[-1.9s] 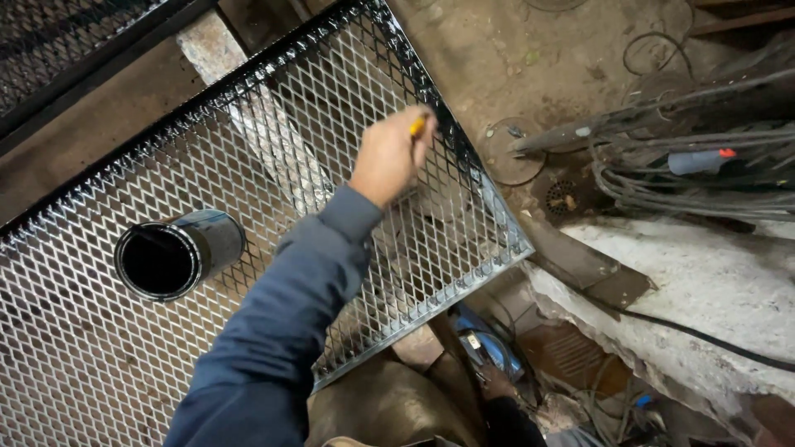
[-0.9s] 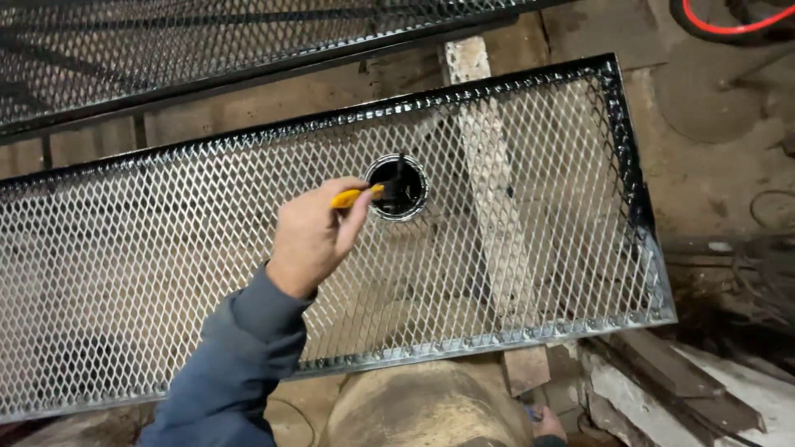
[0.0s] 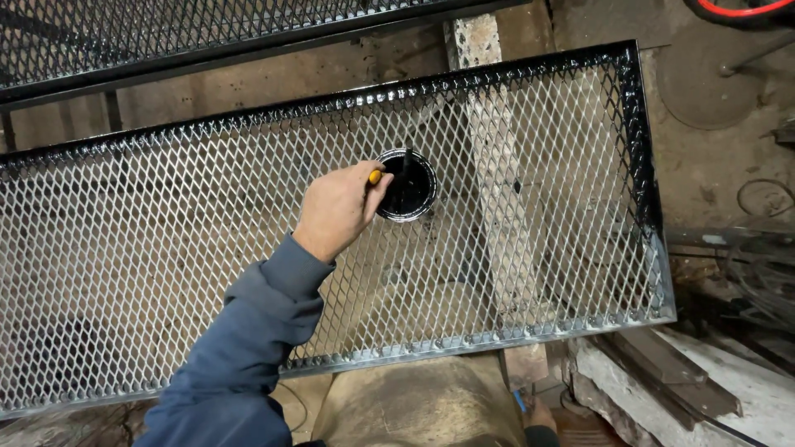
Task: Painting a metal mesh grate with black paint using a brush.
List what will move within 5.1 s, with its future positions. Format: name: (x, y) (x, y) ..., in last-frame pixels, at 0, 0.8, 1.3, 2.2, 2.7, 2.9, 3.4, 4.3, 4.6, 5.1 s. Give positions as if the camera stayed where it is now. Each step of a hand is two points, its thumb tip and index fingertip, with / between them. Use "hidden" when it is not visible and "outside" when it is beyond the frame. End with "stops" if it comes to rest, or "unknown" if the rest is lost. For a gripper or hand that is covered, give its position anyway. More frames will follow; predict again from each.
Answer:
yellow-handled paintbrush: (379, 178) (420, 225) (658, 289) (652, 289) (648, 263) (670, 282) (645, 297) (627, 287) (618, 161) (642, 301)
left hand: (389, 181)/(377, 174) (373, 224)/(398, 222) (647, 303)/(653, 287) (647, 302)/(646, 291) (657, 266)/(644, 264) (665, 301)/(660, 299) (643, 305)/(649, 296) (624, 294)/(625, 274) (618, 156)/(616, 156) (644, 313)/(640, 301)
right hand: (523, 409)/(525, 395) (485, 411)/(489, 397) (470, 426)/(473, 418) (473, 424)/(463, 420) (477, 426)/(466, 420) (476, 422)/(462, 419) (480, 425)/(471, 418) (490, 429)/(489, 420) (486, 429)/(494, 420) (501, 409)/(511, 408)

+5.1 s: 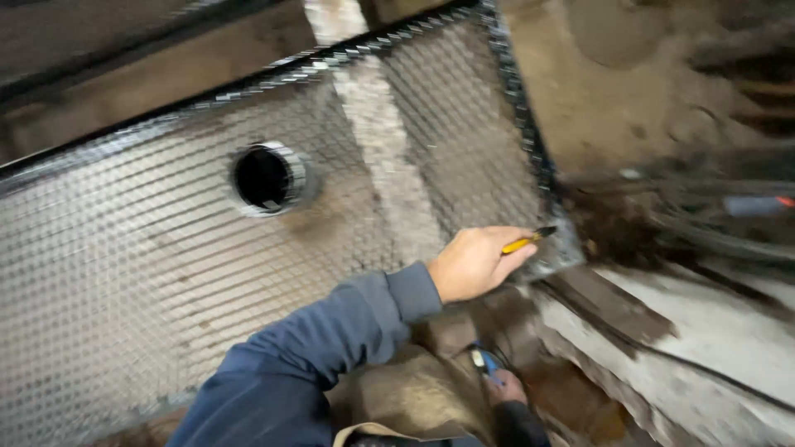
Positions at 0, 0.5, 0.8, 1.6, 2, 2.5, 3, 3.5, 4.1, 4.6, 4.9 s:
yellow-handled paintbrush: (528, 241) (191, 195) (207, 190) (236, 175) (198, 181) (415, 253) (572, 249) (565, 244) (571, 265) (576, 274) (573, 267)
left hand: (530, 253)/(529, 241) (195, 199)/(185, 187) (217, 187)/(209, 183) (241, 173)/(232, 177) (197, 182)/(181, 174) (412, 261)/(407, 248) (572, 257)/(575, 245) (566, 251)/(569, 242) (574, 277)/(573, 266) (579, 281)/(583, 269) (580, 273)/(581, 264)
right hand: (485, 374)/(495, 371) (490, 363)/(506, 358) (490, 365)/(508, 360) (489, 363)/(504, 359) (483, 360)/(495, 356) (468, 368)/(482, 363) (455, 400)/(455, 390) (462, 400)/(458, 394) (451, 404)/(450, 393) (459, 398)/(454, 395) (457, 399)/(456, 393)

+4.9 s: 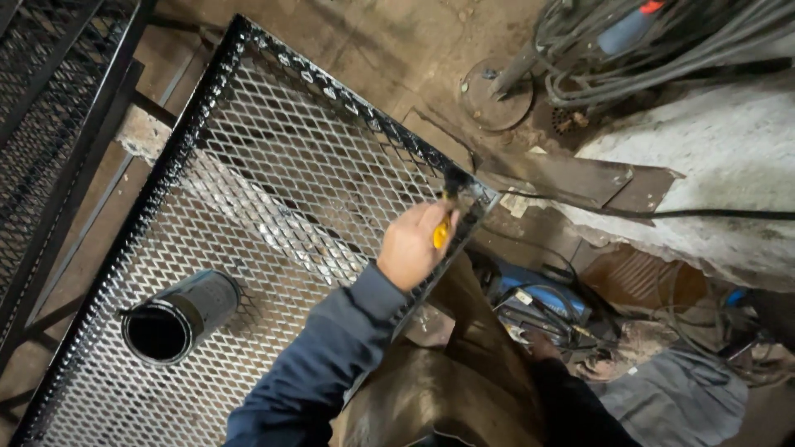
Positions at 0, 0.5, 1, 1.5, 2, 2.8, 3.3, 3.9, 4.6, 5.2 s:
yellow-handled paintbrush: (446, 211) (455, 211) (453, 218) (435, 203) (427, 195) (370, 155) (400, 176) (433, 216) (37, 406) (100, 335)
left hand: (456, 212)/(450, 203) (456, 217)/(458, 206) (461, 224)/(459, 208) (436, 221)/(437, 187) (419, 194)/(423, 181) (374, 148)/(371, 146) (405, 184)/(400, 179) (442, 228)/(441, 215) (41, 408)/(22, 404) (105, 332)/(97, 331)
right hand: (523, 332)/(522, 326) (523, 342)/(518, 330) (532, 329)/(528, 325) (524, 337)/(524, 324) (526, 331)/(528, 319) (524, 328)/(532, 317) (519, 332)/(526, 319) (522, 327)/(528, 313) (526, 291)/(541, 278) (535, 289)/(553, 274)

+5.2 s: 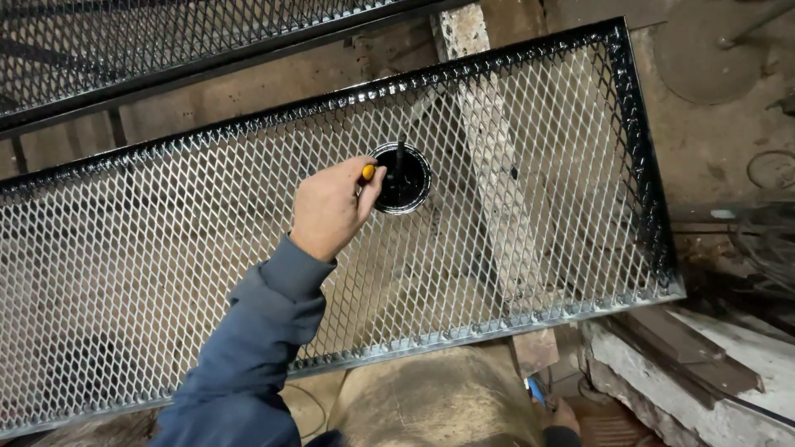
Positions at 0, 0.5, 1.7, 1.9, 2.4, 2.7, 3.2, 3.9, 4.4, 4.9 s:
yellow-handled paintbrush: (374, 173) (383, 169) (624, 306) (661, 316) (676, 320) (663, 314) (662, 311) (664, 318) (650, 297) (636, 283)
left hand: (384, 174)/(374, 167) (391, 169)/(381, 161) (607, 320)/(615, 300) (652, 327)/(657, 311) (668, 333)/(674, 320) (652, 327)/(655, 316) (660, 322)/(670, 308) (662, 326)/(661, 313) (642, 318)/(652, 305) (639, 288)/(638, 280)
right hand: (531, 398)/(549, 398) (533, 400)/(548, 400) (498, 398)/(505, 391) (490, 406)/(504, 400) (483, 421)/(486, 410) (478, 420)/(479, 418) (484, 422)/(480, 414) (485, 421)/(493, 416) (500, 418)/(511, 418) (496, 422)/(507, 419)

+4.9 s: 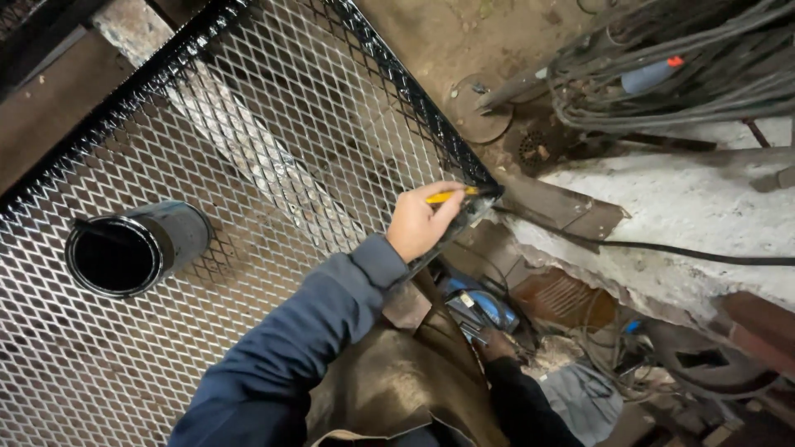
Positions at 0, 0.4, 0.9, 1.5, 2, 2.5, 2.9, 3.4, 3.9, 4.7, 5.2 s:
yellow-handled paintbrush: (460, 194) (455, 198) (452, 190) (452, 195) (447, 197) (462, 183) (466, 193) (469, 202) (465, 207) (470, 200) (269, 238)
left hand: (462, 199)/(462, 188) (453, 200)/(457, 190) (460, 208)/(459, 196) (451, 192)/(455, 185) (455, 191)/(451, 194) (477, 183)/(466, 184) (480, 195)/(472, 194) (482, 202)/(465, 208) (473, 209)/(458, 212) (471, 199)/(458, 208) (278, 260)/(259, 233)
right hand: (473, 338)/(483, 329) (483, 335)/(490, 324) (482, 333)/(493, 323) (479, 333)/(490, 326) (479, 334)/(489, 325) (473, 337)/(485, 329) (473, 335)/(487, 329) (476, 334)/(489, 326) (478, 333)/(489, 325) (474, 324)/(487, 314) (497, 309)/(500, 298)

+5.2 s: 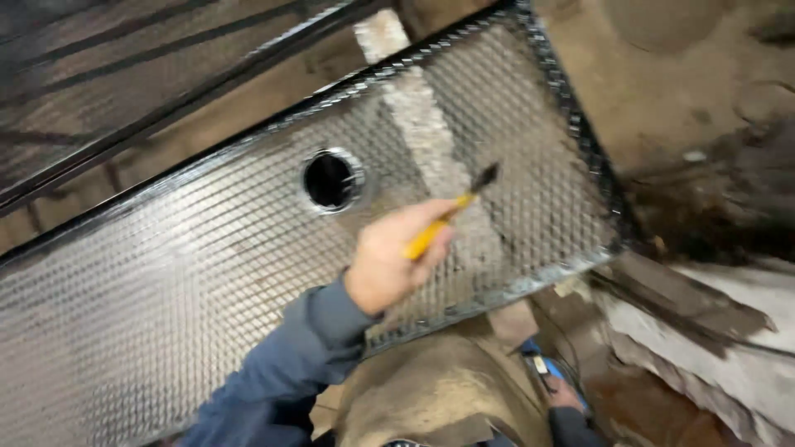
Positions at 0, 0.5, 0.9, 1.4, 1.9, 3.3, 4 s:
yellow-handled paintbrush: (452, 211) (274, 181) (286, 177) (299, 177) (296, 178) (515, 233) (656, 249)
left hand: (449, 232)/(449, 204) (279, 184)/(271, 176) (293, 177)/(286, 169) (304, 177)/(296, 167) (302, 180)/(295, 170) (503, 227)/(511, 222) (664, 254)/(663, 248)
right hand: (541, 384)/(548, 374) (535, 374)/(548, 368) (540, 381)/(555, 376) (540, 382)/(554, 377) (543, 384)/(560, 380) (530, 380)/(541, 372) (524, 404)/(535, 399)

